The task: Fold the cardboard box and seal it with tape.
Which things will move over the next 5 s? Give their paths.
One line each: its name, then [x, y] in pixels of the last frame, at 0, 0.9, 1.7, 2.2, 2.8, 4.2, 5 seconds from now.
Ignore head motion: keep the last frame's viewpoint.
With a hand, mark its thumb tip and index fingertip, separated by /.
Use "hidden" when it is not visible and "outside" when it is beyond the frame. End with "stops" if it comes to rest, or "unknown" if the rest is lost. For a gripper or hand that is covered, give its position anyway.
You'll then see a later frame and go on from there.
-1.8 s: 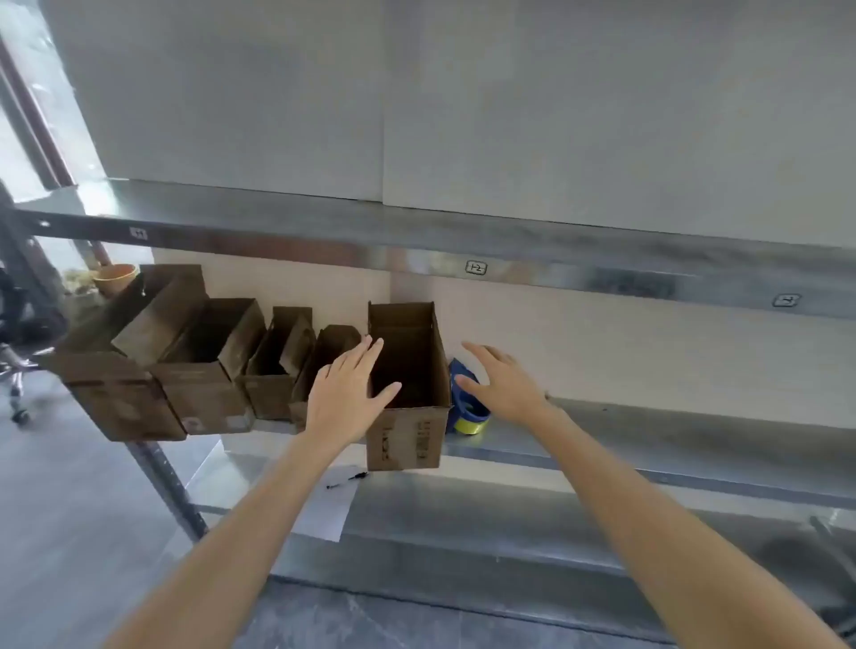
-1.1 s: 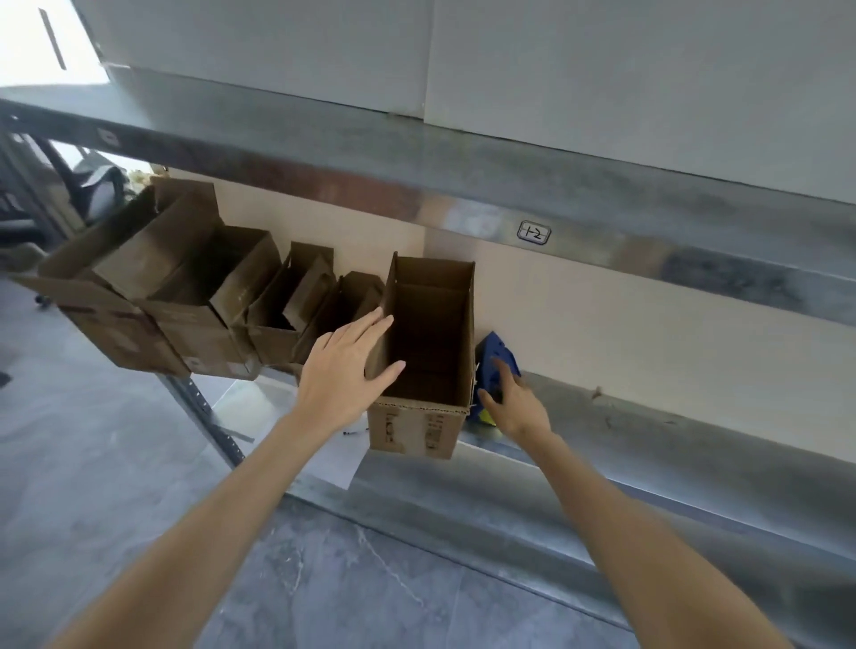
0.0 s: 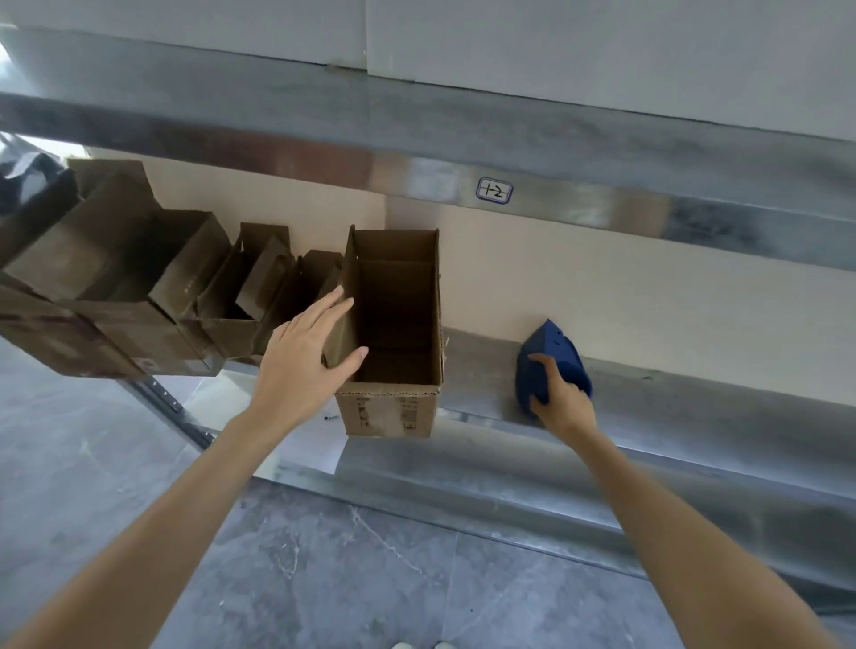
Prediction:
brown cardboard box with printed characters: [392, 336] [392, 336] [396, 340] [419, 345] [444, 340] [474, 341] [469, 346]
blue tape dispenser: [552, 371] [582, 385] stops
left hand: [365, 345]/[350, 296] [368, 340]/[351, 291] [368, 365]/[345, 320] [364, 339]/[345, 299] [381, 336]/[348, 284] [411, 316]/[409, 281] [426, 347]/[429, 312]
right hand: [538, 399]/[536, 359] [545, 349]/[550, 310] [446, 335]/[436, 309] [445, 365]/[448, 343] [434, 354]/[439, 342] [548, 301]/[548, 296] [519, 331]/[527, 333]

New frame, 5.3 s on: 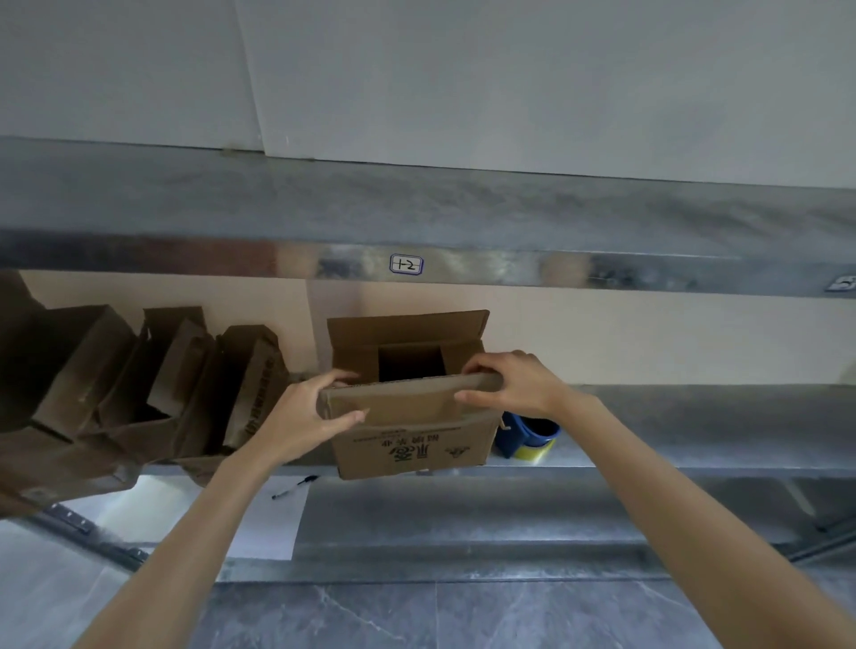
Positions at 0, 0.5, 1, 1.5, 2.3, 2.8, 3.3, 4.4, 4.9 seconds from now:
brown cardboard box with printed characters: [411, 404] [411, 401] [412, 407] [414, 404] [420, 405] [418, 405] [418, 405] [446, 413] [447, 414]
blue tape dispenser: [527, 434] [527, 434] [527, 434] [527, 434] [516, 403] [525, 400] [528, 401] [470, 355] [457, 359]
left hand: [367, 412]/[362, 377] [362, 399]/[317, 325] [363, 395]/[355, 368] [385, 390]/[376, 367] [381, 393]/[375, 371] [378, 395]/[371, 373] [378, 395]/[371, 373] [419, 391]/[401, 359] [414, 392]/[403, 356]
right hand: [455, 389]/[462, 375] [461, 392]/[483, 341] [455, 384]/[458, 355] [448, 376]/[449, 354] [507, 396]/[512, 376] [505, 428]/[509, 377] [513, 425]/[508, 379] [467, 352]/[456, 318] [455, 375]/[440, 336]

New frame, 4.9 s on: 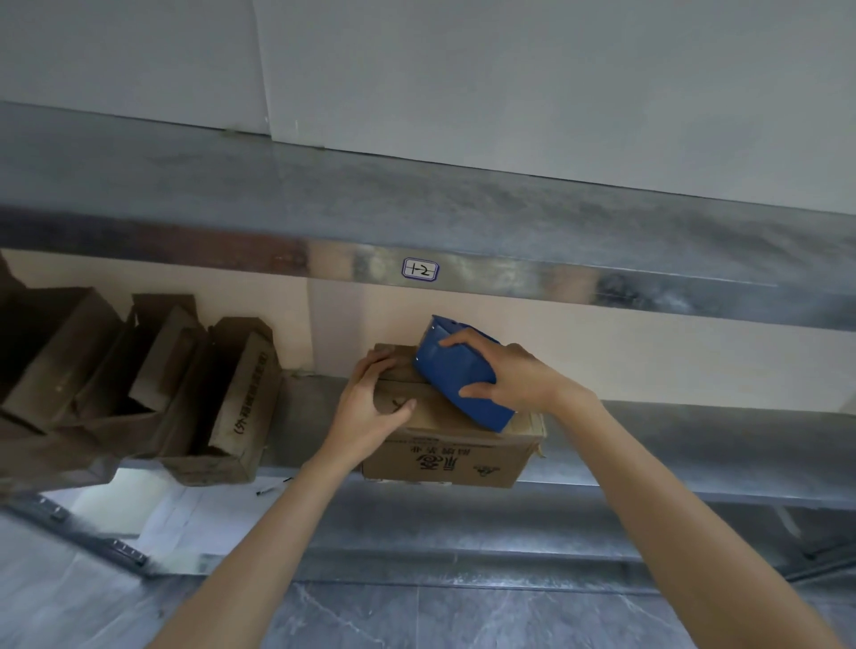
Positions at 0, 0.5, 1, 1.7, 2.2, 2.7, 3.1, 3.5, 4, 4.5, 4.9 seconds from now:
blue tape dispenser: [465, 372] [484, 378] [589, 459] [611, 529] [564, 505] [536, 477] [539, 452] [500, 397] [473, 345] [683, 365] [787, 403]
left hand: [414, 400]/[405, 361] [416, 398]/[403, 362] [403, 375]/[417, 348] [414, 390]/[430, 367] [459, 421]/[448, 368] [435, 391]/[441, 367] [411, 372]/[418, 370] [408, 358]/[410, 358] [395, 347]/[395, 347] [332, 330]/[334, 325] [389, 346]/[381, 336]
right hand: [459, 386]/[446, 344] [453, 374]/[446, 334] [472, 415]/[448, 371] [477, 418]/[468, 370] [478, 399]/[477, 350] [476, 403]/[473, 353] [484, 426]/[468, 373] [474, 422]/[453, 365] [459, 396]/[441, 344] [534, 402]/[508, 352] [562, 415]/[536, 360]

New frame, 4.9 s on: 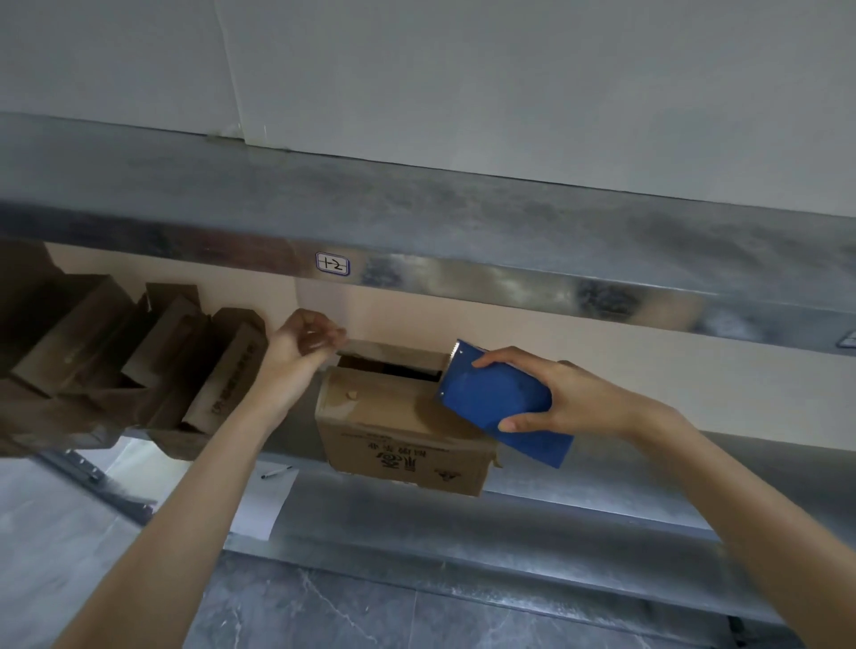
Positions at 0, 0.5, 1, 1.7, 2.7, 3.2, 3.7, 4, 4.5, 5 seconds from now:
blue tape dispenser: [506, 403] [503, 404] [471, 383] [469, 375] [468, 377] [465, 377] [463, 377] [463, 379] [466, 385] [468, 384]
left hand: [343, 342]/[333, 331] [349, 381]/[336, 347] [348, 387]/[320, 353] [347, 390]/[320, 359] [328, 373]/[328, 375] [337, 382]/[335, 379] [337, 382]/[336, 377] [356, 360]/[354, 349] [381, 444]/[389, 344] [383, 437]/[390, 345]
right hand: [497, 422]/[477, 364] [492, 415]/[477, 362] [458, 384]/[447, 352] [446, 371]/[434, 350] [446, 376]/[432, 352] [444, 375]/[430, 351] [443, 374]/[429, 353] [442, 373]/[428, 353] [449, 383]/[436, 356] [454, 383]/[438, 354]

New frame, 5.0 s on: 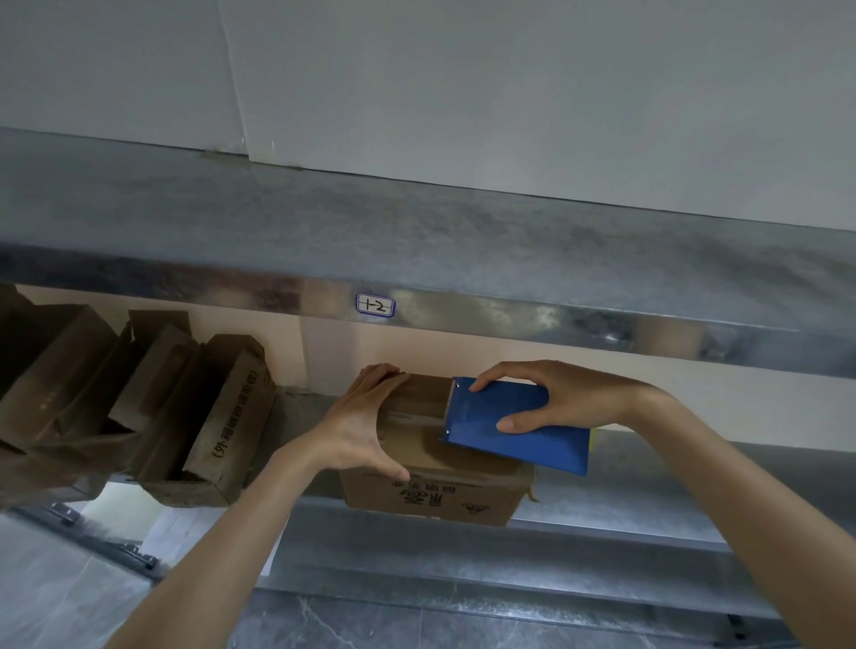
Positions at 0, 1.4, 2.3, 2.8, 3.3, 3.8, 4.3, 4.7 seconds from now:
blue tape dispenser: [518, 424] [640, 431] [581, 446] [555, 448] [552, 453] [566, 447] stops
left hand: [410, 475]/[409, 372] [403, 480]/[415, 375] [405, 480]/[416, 374] [410, 480]/[411, 373] [414, 479]/[411, 374] [412, 472]/[410, 376] [415, 474]/[426, 393] [414, 475]/[428, 397]
right hand: [495, 420]/[473, 387] [640, 433]/[604, 397] [555, 449]/[531, 418] [545, 452]/[541, 414] [547, 422]/[552, 386] [483, 400]/[479, 369] [462, 441]/[444, 397] [461, 447]/[435, 412]

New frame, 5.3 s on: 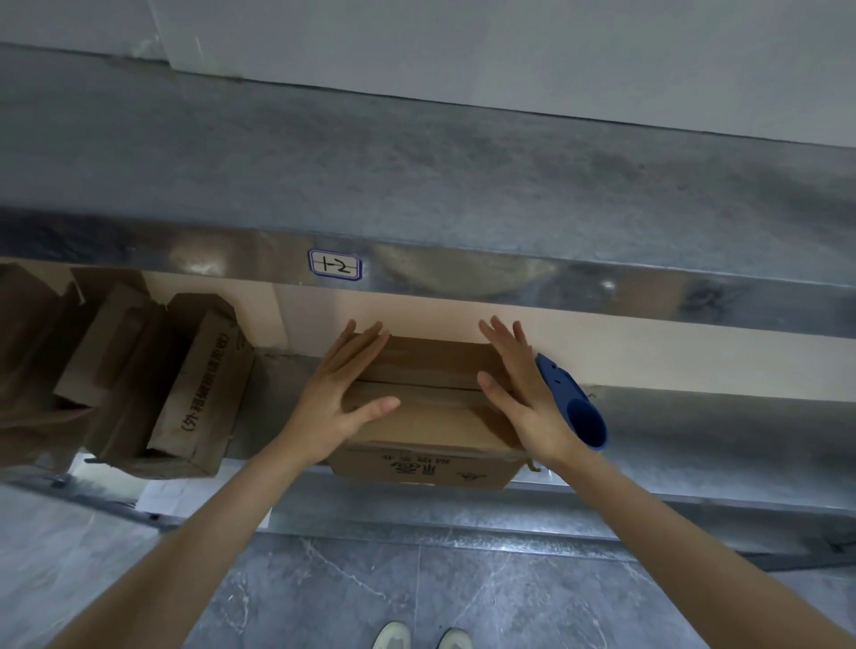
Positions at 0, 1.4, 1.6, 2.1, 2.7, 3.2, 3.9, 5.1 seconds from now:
brown cardboard box with printed characters: [428, 411] [406, 411] [408, 418] [422, 428] [439, 431] stops
blue tape dispenser: [571, 405] [571, 405] [571, 405] [571, 405] [556, 415] [553, 405] [571, 401] [555, 505]
left hand: [398, 393]/[386, 330] [349, 407]/[334, 353] [343, 402]/[334, 363] [398, 423]/[358, 385] [423, 452]/[375, 406] [412, 470]/[367, 423] [398, 473]/[364, 425] [441, 490]/[477, 449]
right hand: [480, 373]/[481, 325] [494, 386]/[491, 368] [490, 396]/[483, 370] [476, 400]/[465, 370] [551, 412]/[542, 377] [543, 435]/[533, 384] [572, 425]/[554, 373] [559, 545]/[507, 510]

